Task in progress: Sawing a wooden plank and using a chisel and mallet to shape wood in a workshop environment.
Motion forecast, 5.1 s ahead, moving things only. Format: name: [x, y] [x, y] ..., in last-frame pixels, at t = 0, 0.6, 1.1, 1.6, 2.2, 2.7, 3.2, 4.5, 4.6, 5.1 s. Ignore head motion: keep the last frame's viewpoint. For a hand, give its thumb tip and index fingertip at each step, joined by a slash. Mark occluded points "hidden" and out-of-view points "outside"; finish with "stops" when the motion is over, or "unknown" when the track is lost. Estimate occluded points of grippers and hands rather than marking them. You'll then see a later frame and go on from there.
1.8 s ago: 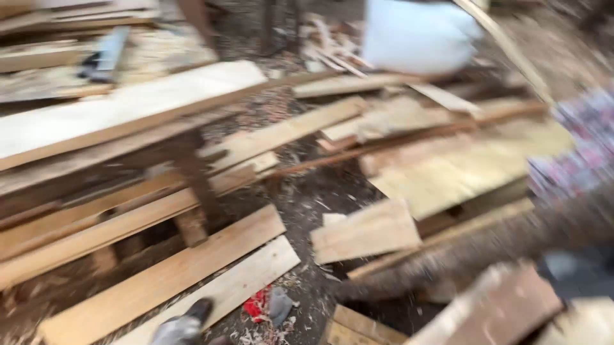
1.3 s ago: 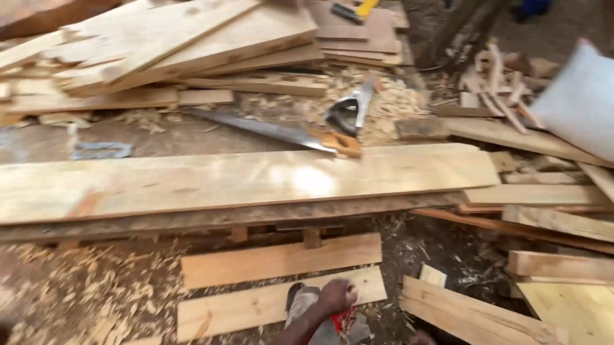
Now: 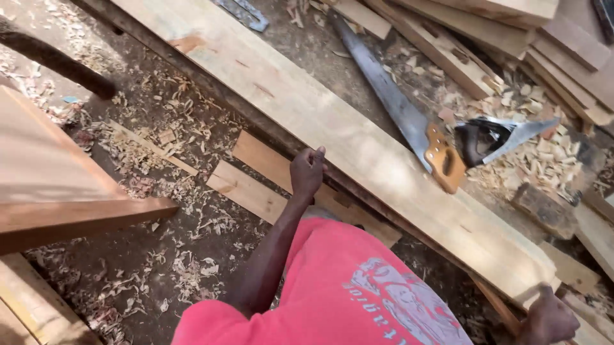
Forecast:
long pale wooden plank: [307, 120] [240, 56] stops
slotted metal chisel blade: [242, 11] outside outside outside outside outside outside outside outside outside
club-shaped wooden mallet: outside outside outside outside outside outside hidden [527, 254] [507, 280] [444, 330]
hand saw with wooden handle: [403, 115] [403, 115] [386, 97] [370, 119] [359, 70] stops
left hand: [321, 143]/[319, 161] [259, 21]/[256, 14] [245, 30]/[247, 13] outside outside outside outside [485, 167]/[494, 164] [543, 195]/[543, 196] [541, 260]/[525, 265]
right hand: [536, 284]/[535, 295] [489, 217]/[495, 217] [410, 99]/[416, 105] [384, 118]/[396, 117] outside outside unknown

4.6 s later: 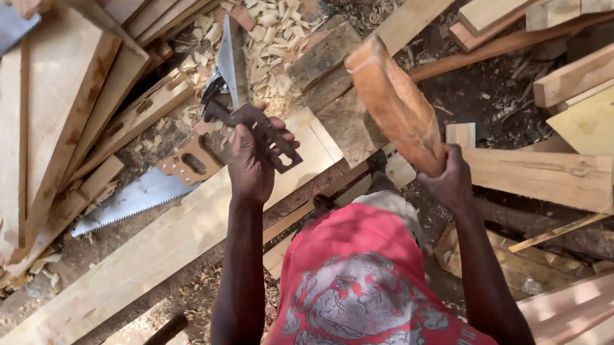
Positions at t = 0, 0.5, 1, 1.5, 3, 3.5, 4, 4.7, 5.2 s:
slotted metal chisel blade: [259, 134] [367, 96] [361, 121] [355, 128] [339, 19] [359, 83] [357, 106] [321, 109] [360, 99]
club-shaped wooden mallet: [398, 110] [448, 176] [473, 153] [396, 152] [423, 122] [485, 139] [457, 141] [424, 118] [467, 124]
left hand: [240, 128]/[259, 108] [371, 84]/[371, 103] [376, 111]/[372, 130] [363, 123]/[367, 128] [322, 13]/outside [371, 73]/[375, 72] [373, 102]/[372, 110] [314, 114]/[322, 114] [377, 91]/[375, 99]
right hand: [417, 174]/[437, 150] [432, 227]/[445, 210] [452, 210]/[460, 196] [415, 201]/[418, 173] [436, 185]/[460, 163] [439, 211]/[452, 191] [437, 205]/[448, 181] [421, 193]/[431, 165] [435, 190]/[440, 177]

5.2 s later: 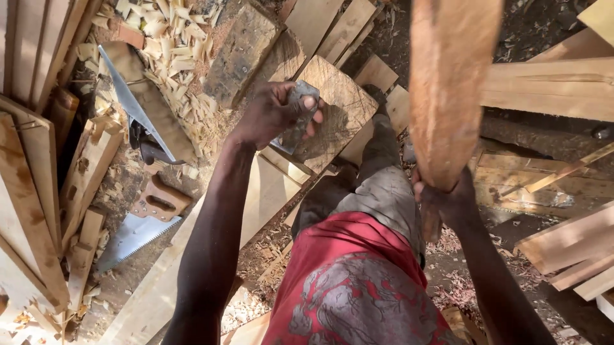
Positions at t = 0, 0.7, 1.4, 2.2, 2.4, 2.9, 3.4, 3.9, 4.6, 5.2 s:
slotted metal chisel blade: [297, 117] [300, 119] [184, 177] [327, 142] [330, 141] [318, 161] [246, 145] [306, 123] [300, 122] [289, 149]
club-shaped wooden mallet: [449, 96] [488, 97] [439, 100] [458, 127] [534, 121] [375, 161] [553, 128] [437, 131] [509, 120] [385, 132]
left hand: [315, 103]/[317, 110] [324, 109]/[318, 119] [180, 187]/[180, 180] [344, 133]/[348, 136] [345, 141]/[349, 144] [321, 165]/[324, 172] [230, 134]/[245, 134] [324, 110]/[325, 121] [321, 113]/[323, 120] [290, 152]/[290, 157]
right hand: [417, 190]/[422, 171] [451, 165]/[458, 145] [417, 189]/[425, 161] [430, 200]/[437, 179] [500, 177]/[492, 162] [397, 231]/[399, 194] [477, 198]/[487, 191] [420, 211]/[422, 186] [459, 183]/[470, 165] [400, 211]/[402, 176]

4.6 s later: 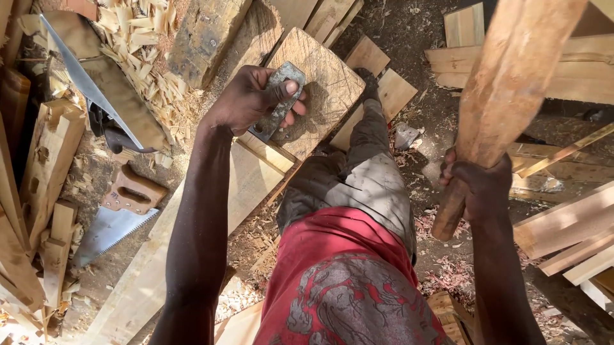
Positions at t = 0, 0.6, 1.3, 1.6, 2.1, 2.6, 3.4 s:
slotted metal chisel blade: [276, 101] [264, 131] [293, 106] [296, 109] [299, 117] [294, 127] [206, 179]
club-shaped wooden mallet: [504, 96] [371, 112] [448, 102] [473, 100] [568, 131] [356, 126] [451, 107]
left hand: [299, 90]/[302, 98] [264, 134]/[265, 140] [308, 95]/[309, 100] [312, 96]/[313, 102] [318, 112]/[323, 112] [319, 124]/[314, 132] [206, 183]/[216, 174]
right hand: [449, 166]/[461, 146] [387, 197]/[390, 160] [410, 194]/[416, 165] [429, 183]/[434, 159] [548, 154]/[551, 144] [387, 215]/[394, 175] [434, 200]/[443, 167]

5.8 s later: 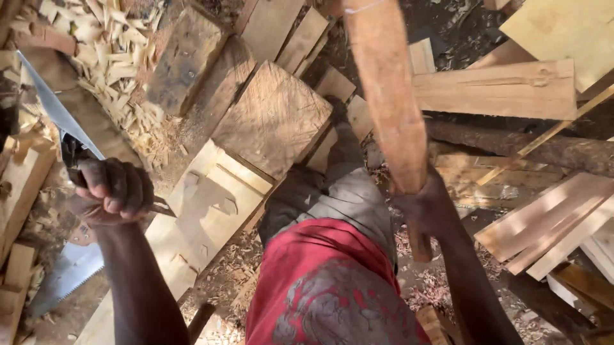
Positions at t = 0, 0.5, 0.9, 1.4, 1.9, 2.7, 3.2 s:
long pale wooden plank: [178, 249] [178, 249] [178, 249] [178, 249] [178, 249] [165, 228] [160, 228]
slotted metal chisel blade: [129, 195] [298, 164] [342, 161] [311, 171] [330, 144] [57, 124] [25, 115]
club-shaped wooden mallet: [393, 110] [419, 108] [364, 68] [306, 90] [291, 24] [5, 90] [8, 91]
left hand: [91, 195]/[101, 195] [311, 133]/[319, 140] [288, 192]/[264, 157] [195, 246]/[160, 272] [241, 187]/[201, 173] [198, 297]/[181, 297] [194, 279]/[207, 250]
right hand: [394, 193]/[396, 163] [386, 199]/[396, 168] [353, 171]/[357, 143] [324, 179]/[318, 160] [346, 156]/[339, 132] [42, 120]/[51, 100] [49, 114]/[62, 117]

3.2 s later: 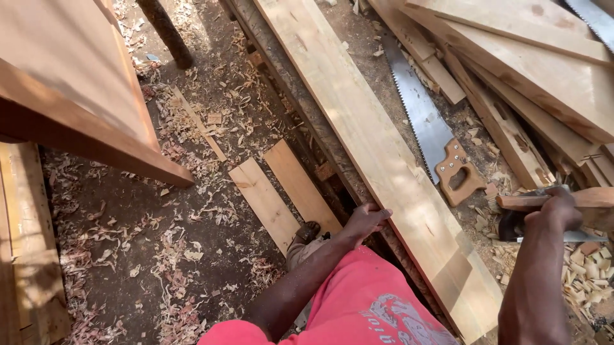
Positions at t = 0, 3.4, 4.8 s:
long pale wooden plank: [350, 120] [343, 87] [358, 65]
left hand: [391, 210]/[379, 206] [361, 122]/[354, 147] [475, 186]/[467, 186]

